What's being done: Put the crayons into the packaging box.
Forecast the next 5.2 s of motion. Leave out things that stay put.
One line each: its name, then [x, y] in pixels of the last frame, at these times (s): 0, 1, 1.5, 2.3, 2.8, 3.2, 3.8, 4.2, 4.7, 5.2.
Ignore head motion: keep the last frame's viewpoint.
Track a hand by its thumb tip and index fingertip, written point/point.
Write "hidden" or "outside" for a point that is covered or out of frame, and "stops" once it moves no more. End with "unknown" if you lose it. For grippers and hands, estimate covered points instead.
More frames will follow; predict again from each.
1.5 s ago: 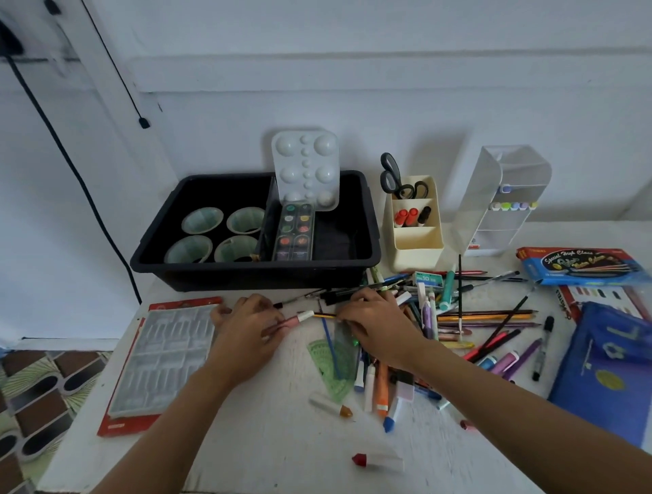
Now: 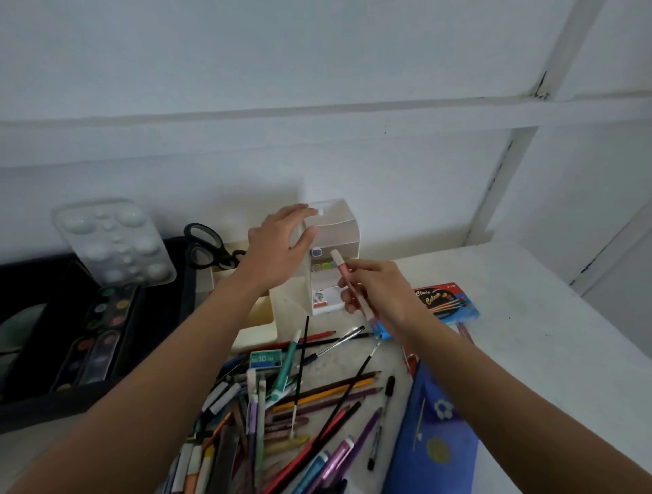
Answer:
pink marker: [351, 283] [317, 254] [323, 251] stops
green marker: [286, 365] [286, 365] [286, 365] [286, 365] [309, 330] [329, 298] [364, 244] [341, 251] [338, 249] [336, 249]
right hand: [348, 274]/[334, 269] [319, 246]/[318, 248] [327, 245]/[327, 245] [319, 248]/[318, 243] [293, 384]/[269, 377] [289, 357]/[274, 345] [358, 243]/[364, 236] [333, 256]/[334, 249] [335, 253]/[336, 240] [328, 254]/[332, 237]

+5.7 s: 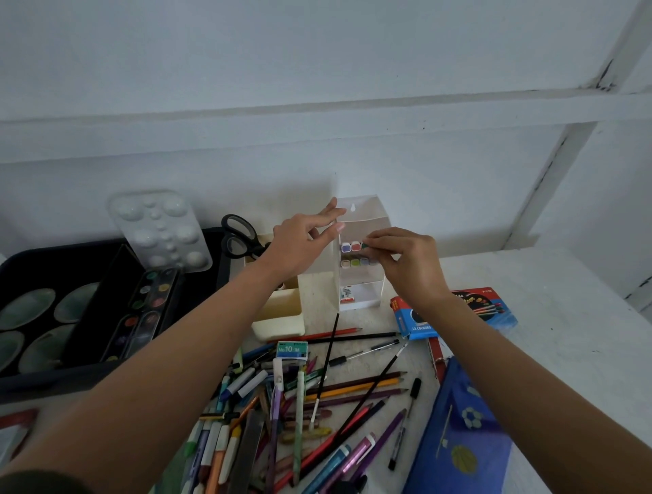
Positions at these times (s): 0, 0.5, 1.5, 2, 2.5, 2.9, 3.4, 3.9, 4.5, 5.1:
ochre crayon with white wrapper: hidden hidden outside outside outside outside [192, 473] [287, 368] [499, 319] [524, 318]
left hand: [345, 223]/[350, 210] [340, 229]/[344, 203] [175, 476]/[192, 419] [110, 489]/[148, 437] outside/[111, 463] outside/[103, 461] outside/[107, 463] [234, 423]/[250, 416] [446, 340]/[449, 325] [505, 318]/[507, 295]
right hand: [370, 249]/[366, 242] [364, 251]/[364, 241] [209, 453]/[203, 421] [199, 455]/[199, 428] outside/[126, 493] outside outside [262, 402]/[262, 389] [504, 328]/[508, 319] [544, 313]/[540, 310]

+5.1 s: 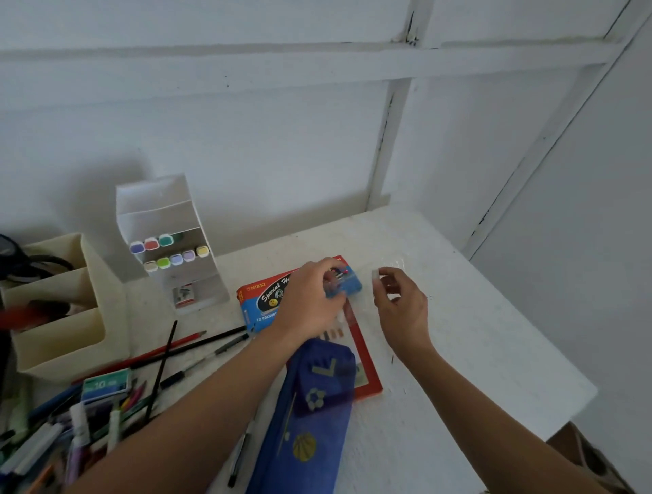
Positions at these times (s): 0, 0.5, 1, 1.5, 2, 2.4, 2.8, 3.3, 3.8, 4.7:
clear plastic crayon tray: [362, 273] [219, 293] outside outside outside outside outside outside outside outside
ochre crayon with white wrapper: [377, 277] [264, 286] [161, 347] [14, 435] outside outside outside outside outside outside
left hand: [343, 287]/[344, 263] [158, 327]/[164, 300] outside outside outside outside outside outside outside outside
right hand: [376, 275]/[376, 272] [260, 298]/[260, 285] outside outside outside outside outside outside outside outside

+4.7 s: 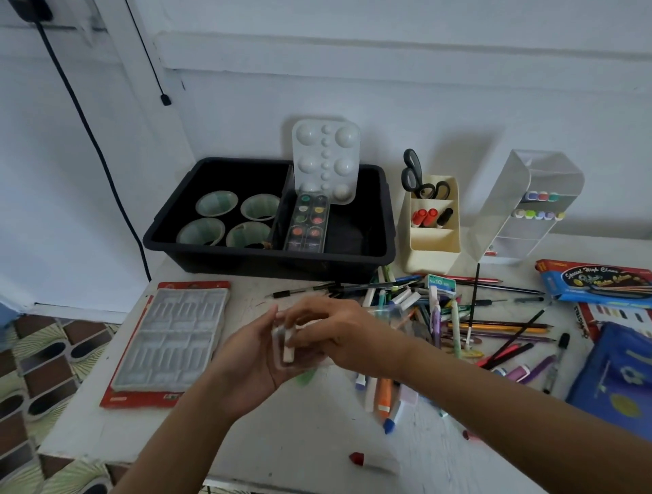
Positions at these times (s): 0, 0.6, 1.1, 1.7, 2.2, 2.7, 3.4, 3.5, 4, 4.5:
clear plastic crayon tray: [331, 336] [287, 358] [283, 347] [288, 343] stops
ochre crayon with white wrapper: [289, 344] [237, 362] [238, 357] [239, 350] stops
red crayon with white wrapper: [374, 461] [374, 461] [374, 461] [378, 467] [357, 425] [252, 338] [252, 345] [250, 345] [246, 345] [247, 340]
blue crayon with white wrapper: [393, 416] [393, 416] [393, 416] [393, 416] [387, 423] [320, 333] [263, 340] [261, 341] [258, 343] [256, 343]
left hand: [277, 305]/[317, 311] [235, 331]/[249, 329] [248, 329]/[254, 308] [378, 472]/[368, 443] [350, 430]/[348, 418] [247, 333]/[256, 319] [239, 333]/[245, 319] [245, 333]/[249, 317] [253, 353]/[252, 323] [252, 350]/[246, 319]
right hand: [304, 334]/[289, 340] [285, 353]/[267, 347] [306, 353]/[295, 337] [386, 380]/[376, 373] [393, 429]/[381, 419] [319, 340]/[316, 333] [259, 333]/[259, 321] [250, 336]/[257, 323] [245, 341]/[252, 327] [253, 338]/[253, 320]

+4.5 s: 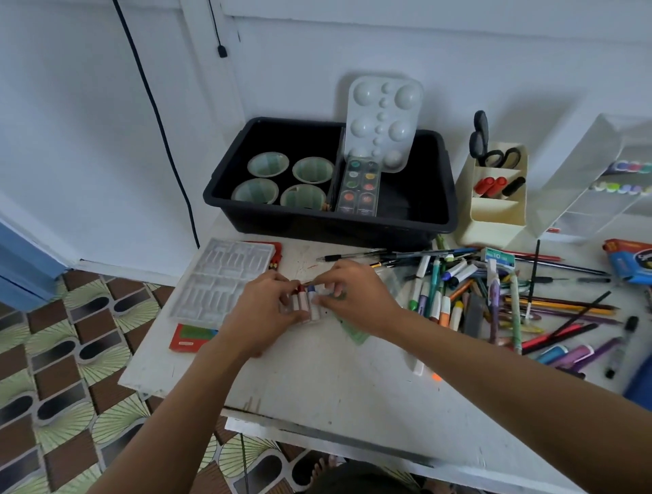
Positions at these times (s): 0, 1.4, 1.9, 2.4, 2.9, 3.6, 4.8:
clear plastic crayon tray: [341, 300] [341, 300] [341, 300] [341, 300] [341, 300] [370, 291] [345, 303]
yellow crayon with white wrapper: hidden [465, 302] [412, 285] [333, 296] [329, 299] hidden [332, 300]
brown crayon with white wrapper: hidden [447, 302] [383, 266] [321, 300] [321, 304] hidden [323, 301]
left hand: [309, 308]/[301, 279] [445, 314]/[447, 296] [370, 264]/[372, 256] [322, 281]/[324, 272] [320, 300]/[321, 283] [359, 285]/[365, 277] [428, 298]/[421, 288]
right hand: [311, 297]/[310, 279] [455, 321]/[457, 282] [412, 304]/[406, 266] [330, 309]/[324, 274] [327, 307]/[324, 279] [392, 269]/[385, 261] [465, 283]/[454, 268]

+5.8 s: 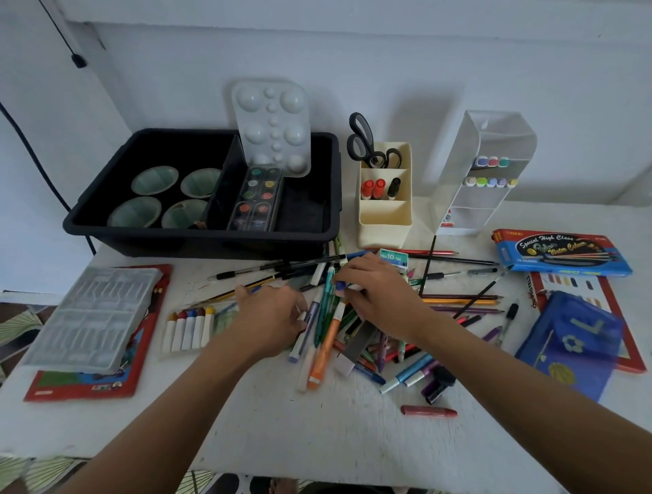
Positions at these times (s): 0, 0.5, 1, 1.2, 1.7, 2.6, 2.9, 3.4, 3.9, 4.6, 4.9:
light green crayon with white wrapper: hidden [268, 290] [207, 314] [216, 321] [217, 325] [217, 320] [212, 321] [211, 321] [211, 321] [211, 321] hidden
indigo crayon with white wrapper: [346, 287] [304, 285] [239, 303] [234, 306] [233, 313] [223, 323] [221, 323] [220, 318] [220, 318] [220, 318] hidden
dark green crayon with white wrapper: hidden hidden [315, 274] [315, 274] [315, 274] [315, 274] [315, 274] [315, 274] [317, 274] [319, 274] [283, 274]
black crayon with white wrapper: hidden hidden [356, 287] [356, 287] [356, 287] [356, 287] [356, 287] hidden hidden [359, 285] [326, 282]
left hand: [307, 314]/[307, 303] [268, 292]/[261, 283] [202, 328]/[195, 327] [206, 333]/[200, 334] [209, 333]/[215, 321] [212, 328]/[213, 310] [204, 327]/[212, 310] [289, 286]/[300, 274] [326, 282]/[318, 281] [319, 268]/[318, 260] [276, 272]/[283, 269]
right hand: [344, 289]/[334, 280] [295, 291]/[291, 272] [223, 300]/[230, 292] [213, 308]/[228, 293] [223, 307]/[223, 291] [213, 322]/[217, 307] [216, 312]/[216, 304] [336, 271]/[328, 264] [367, 289]/[351, 290] [357, 290]/[345, 283] [324, 285]/[320, 278]

